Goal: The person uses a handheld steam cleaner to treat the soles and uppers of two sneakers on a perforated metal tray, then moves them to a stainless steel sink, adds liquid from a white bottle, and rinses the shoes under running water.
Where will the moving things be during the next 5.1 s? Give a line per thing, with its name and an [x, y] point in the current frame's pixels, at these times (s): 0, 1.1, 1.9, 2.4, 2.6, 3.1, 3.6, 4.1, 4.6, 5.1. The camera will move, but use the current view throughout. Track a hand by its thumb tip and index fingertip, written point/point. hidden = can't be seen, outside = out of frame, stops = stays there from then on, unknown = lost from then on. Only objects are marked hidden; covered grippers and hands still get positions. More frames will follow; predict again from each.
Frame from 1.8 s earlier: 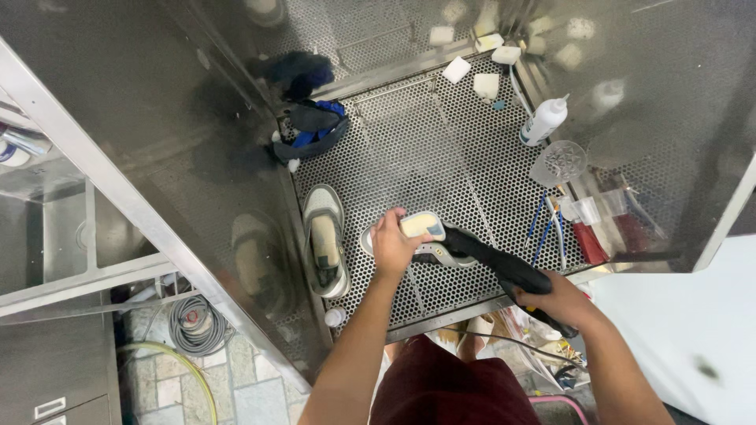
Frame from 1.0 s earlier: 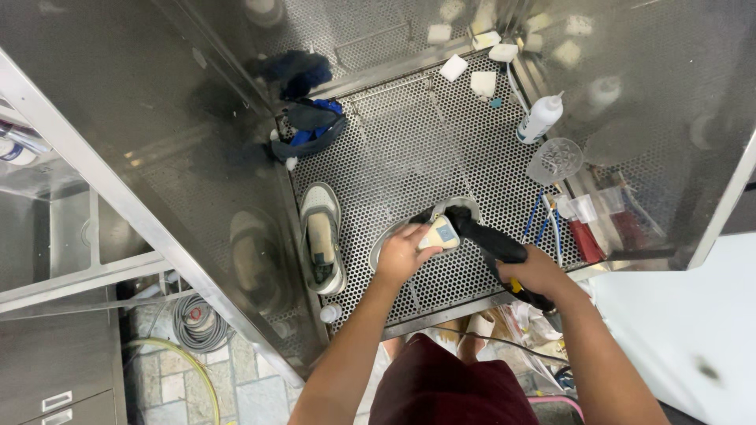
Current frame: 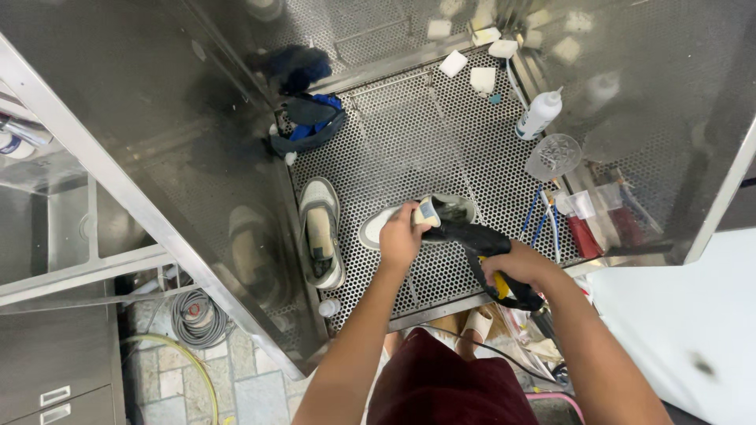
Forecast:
grey and white sneaker: [419, 220] [413, 228] [412, 228] [410, 229] [414, 229] [407, 230] [397, 230] [370, 240] [350, 251] [273, 275]
black steam gun with yellow trigger: [487, 248] [490, 243] [496, 240] [498, 240] [511, 240] [506, 240] [550, 235] [454, 164] [428, 157] [428, 157]
left hand: [429, 225]/[416, 207] [427, 253]/[429, 210] [426, 252]/[427, 208] [427, 252]/[427, 209] [427, 251]/[427, 209] [423, 253]/[425, 209] [413, 245]/[401, 211] [348, 226]/[376, 218] [349, 232]/[314, 250] [320, 389]/[321, 367]
right hand: [485, 270]/[486, 274] [488, 264]/[499, 268] [497, 261]/[504, 266] [500, 262]/[511, 266] [511, 260]/[523, 267] [508, 262]/[518, 270] [556, 266]/[545, 231] [458, 159]/[459, 161] [434, 218]/[445, 183] [338, 364]/[339, 348]

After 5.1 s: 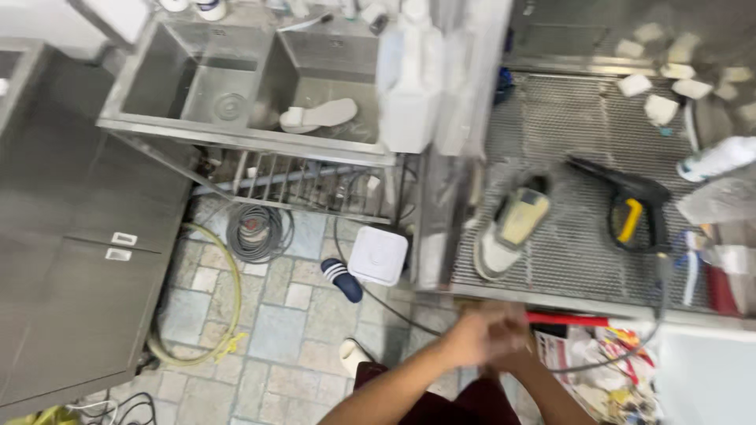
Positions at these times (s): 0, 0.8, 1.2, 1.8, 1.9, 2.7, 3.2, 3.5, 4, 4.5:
left hand: [517, 344]/[518, 326] [199, 287]/[204, 284] [155, 212]/[161, 210] [134, 152]/[142, 151] [131, 147]/[139, 147] [192, 102]/[198, 101] [237, 152]/[241, 154] [270, 194]/[273, 195] [400, 339]/[405, 334] [534, 310]/[522, 279]
right hand: [467, 338]/[471, 325] [281, 9]/outside outside outside outside [300, 83]/[308, 71] [312, 233]/[325, 234] [332, 272]/[345, 270] [403, 423]/[414, 419] [508, 318]/[524, 302]

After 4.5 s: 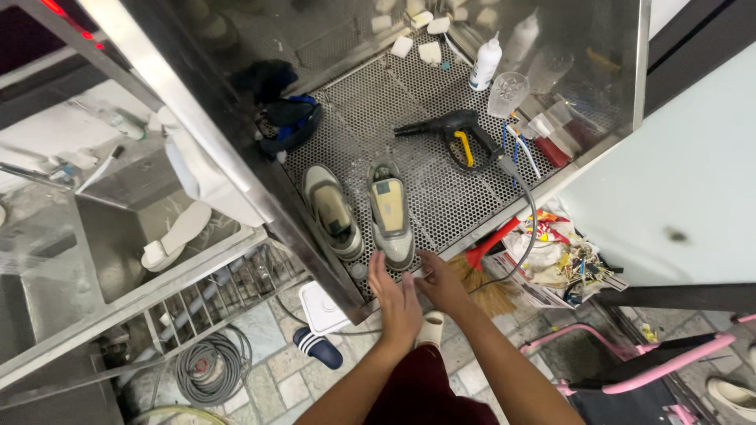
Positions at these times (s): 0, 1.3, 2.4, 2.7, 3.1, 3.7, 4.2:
grey and white sneaker: [390, 216] [450, 181] [394, 158] stops
grey and white sneaker: [333, 213] [343, 167] [381, 169] [385, 160] [400, 151] [407, 147] [404, 140]
black steam gun with yellow trigger: [458, 130] [458, 130] [469, 125] [495, 130] [561, 151] [548, 209] [555, 209]
left hand: [409, 275]/[384, 255] [370, 203]/[355, 191] [398, 206]/[380, 201] [400, 190]/[361, 183] [414, 183]/[384, 178] [413, 187]/[403, 170] [418, 167]/[402, 163]
right hand: [414, 282]/[419, 256] [454, 210]/[456, 185] [485, 155]/[491, 129] [501, 176]/[495, 166] [551, 193]/[555, 211] [537, 249]/[559, 267] [550, 259]/[541, 250]

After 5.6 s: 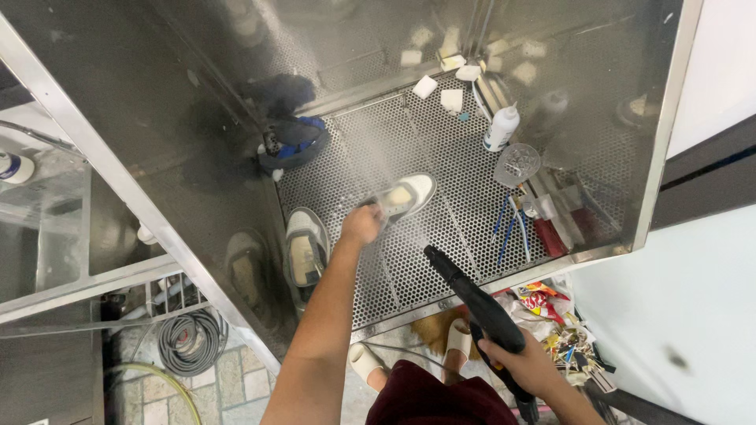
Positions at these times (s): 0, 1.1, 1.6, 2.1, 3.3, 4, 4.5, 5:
grey and white sneaker: [393, 203] [389, 219] [393, 218] [383, 213] [375, 207] [371, 208] [365, 234] [376, 205]
black steam gun with yellow trigger: [487, 314] [504, 303] [518, 300] [518, 318] [496, 312] [495, 319] [490, 316] [506, 318]
left hand: [382, 212]/[382, 208] [379, 239]/[391, 227] [395, 241]/[391, 226] [386, 213]/[367, 206] [340, 189]/[363, 180] [345, 194]/[370, 191] [382, 208]/[372, 217] [369, 218]/[372, 212]
right hand: [482, 344]/[489, 348] [497, 326]/[513, 343] [513, 329]/[516, 330] [515, 349]/[518, 344] [490, 344]/[497, 339] [495, 357]/[497, 352] [487, 349]/[493, 346] [506, 353]/[525, 355]

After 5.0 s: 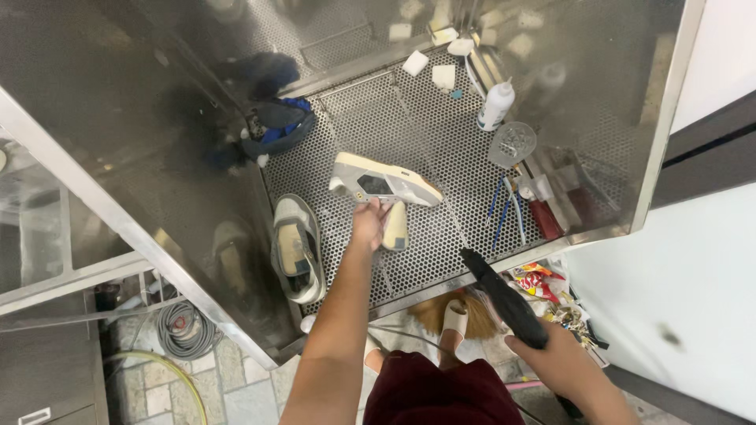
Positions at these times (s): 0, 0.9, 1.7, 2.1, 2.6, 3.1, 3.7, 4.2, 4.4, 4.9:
grey and white sneaker: [384, 187] [404, 200] [377, 179] [387, 191] [388, 195] [391, 188] [398, 204] [405, 214] [403, 214] [395, 198]
black steam gun with yellow trigger: [512, 307] [495, 283] [503, 311] [512, 281] [503, 314] [499, 288] [502, 297] [499, 290] [490, 303] [505, 292]
left hand: [376, 200]/[379, 194] [395, 213]/[404, 215] [394, 213]/[370, 183] [382, 228]/[375, 188] [371, 196]/[373, 192] [367, 227]/[384, 193] [369, 237]/[382, 212] [375, 252]/[360, 214] [379, 253]/[358, 214] [360, 231]/[366, 201]
right hand: [510, 341]/[529, 344] [495, 320]/[509, 310] [502, 343]/[507, 337] [506, 313]/[514, 317] [507, 347]/[512, 340] [498, 324]/[502, 318] [502, 330]/[516, 331] [495, 323]/[511, 313] [491, 339]/[499, 334] [503, 327]/[508, 323]

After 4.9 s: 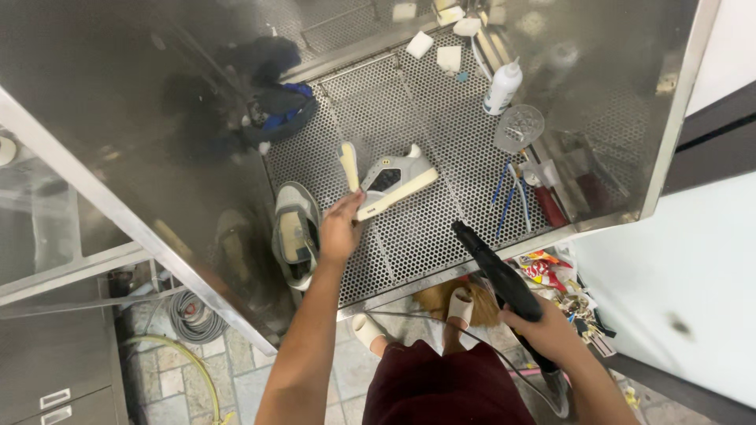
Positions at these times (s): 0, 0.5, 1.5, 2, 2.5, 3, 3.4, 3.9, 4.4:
grey and white sneaker: [390, 187] [365, 186] [364, 206] [364, 206] [367, 189] [351, 207] [350, 208] [353, 207] [356, 207]
black steam gun with yellow trigger: [504, 281] [518, 285] [488, 270] [492, 297] [507, 290] [481, 272] [465, 258] [457, 267] [459, 267]
left hand: [357, 220]/[361, 190] [394, 192]/[383, 146] [393, 277]/[354, 243] [357, 198]/[355, 164] [364, 191]/[371, 171] [372, 205]/[366, 189] [372, 210]/[368, 195] stops
right hand: [502, 317]/[507, 312] [515, 318]/[521, 315] [484, 299]/[490, 300] [492, 335]/[496, 322] [502, 325]/[509, 325] [476, 300]/[483, 299] [461, 285]/[467, 288] [455, 299]/[464, 303] [456, 295]/[466, 303]

